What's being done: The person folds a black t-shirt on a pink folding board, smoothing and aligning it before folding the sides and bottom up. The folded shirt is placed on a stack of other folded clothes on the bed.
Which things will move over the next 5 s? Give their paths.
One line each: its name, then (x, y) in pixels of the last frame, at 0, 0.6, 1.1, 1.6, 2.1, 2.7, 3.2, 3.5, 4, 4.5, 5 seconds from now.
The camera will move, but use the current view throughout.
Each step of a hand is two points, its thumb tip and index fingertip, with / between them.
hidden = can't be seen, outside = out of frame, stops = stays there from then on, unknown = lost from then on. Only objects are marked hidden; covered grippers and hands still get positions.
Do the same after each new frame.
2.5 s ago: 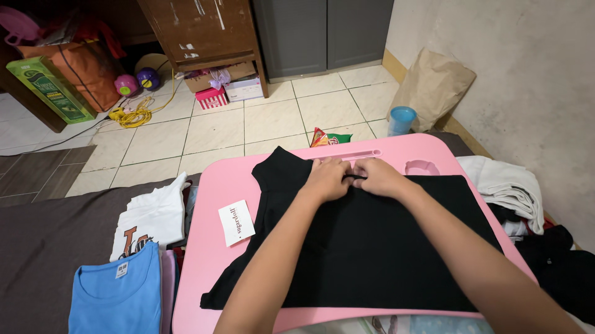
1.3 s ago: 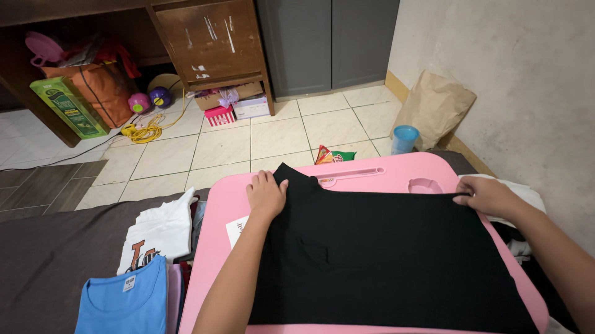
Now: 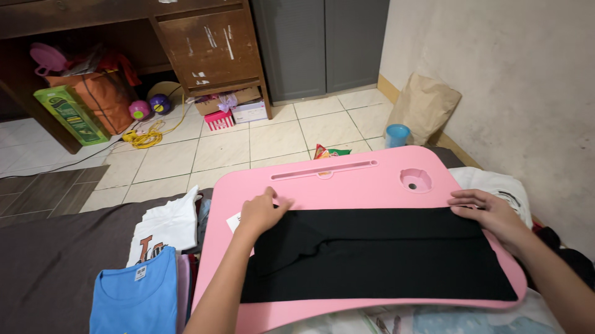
left hand: (289, 202)/(273, 197) (278, 216)/(273, 202) (276, 219)/(283, 204) (271, 228)/(277, 207) (296, 225)/(291, 210) (303, 224)/(295, 208) (346, 235)/(339, 210) (348, 226)/(341, 212) (359, 213)/(354, 213) (349, 214)/(345, 210) (286, 215)/(278, 212)
right hand: (456, 210)/(450, 197) (451, 221)/(451, 198) (281, 268)/(265, 248) (280, 272)/(268, 260) (338, 227)/(333, 209) (421, 220)/(434, 203) (394, 224)/(403, 201) (422, 220)/(430, 203) (365, 217)/(365, 214) (386, 219)/(391, 216) (451, 213)/(453, 211)

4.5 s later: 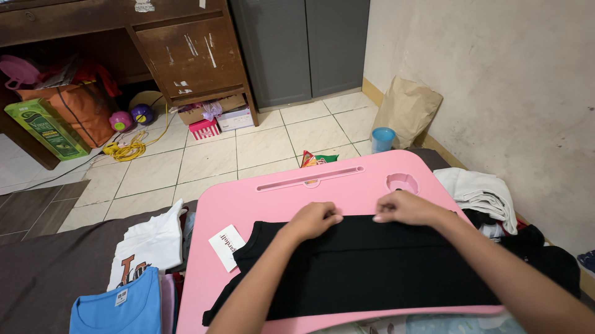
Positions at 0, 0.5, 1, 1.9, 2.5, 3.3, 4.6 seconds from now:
black t-shirt: (355, 263) (360, 260) (348, 239) (353, 240) (354, 242) (351, 242) (354, 235)
left hand: (340, 219)/(335, 215) (276, 222)/(268, 220) (313, 208)/(314, 204) (343, 221)/(337, 218) (324, 226)/(330, 222) (260, 244)/(257, 234) (267, 186)/(267, 195)
right hand: (377, 222)/(381, 219) (439, 212)/(441, 211) (395, 208)/(396, 201) (391, 224)/(383, 215) (448, 225)/(435, 207) (301, 230)/(290, 225) (283, 218)/(274, 215)

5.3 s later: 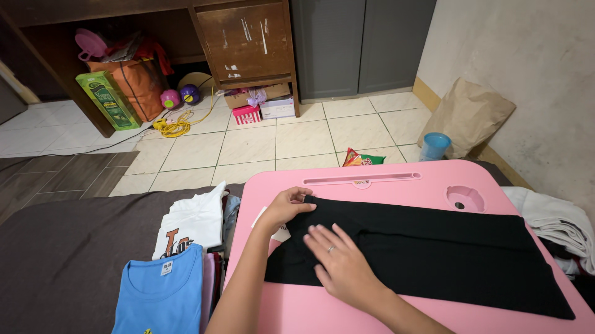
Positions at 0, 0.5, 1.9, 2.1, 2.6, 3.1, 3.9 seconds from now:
left hand: (313, 208)/(310, 195) (308, 215)/(309, 198) (335, 247)/(328, 214) (339, 220)/(335, 204) (336, 222)/(326, 200) (393, 216)/(386, 204) (385, 207)/(380, 204)
right hand: (320, 266)/(310, 240) (341, 256)/(330, 242) (359, 230)/(354, 222) (350, 225)/(348, 205) (446, 226)/(455, 204) (396, 208)/(394, 203) (397, 211)/(398, 209)

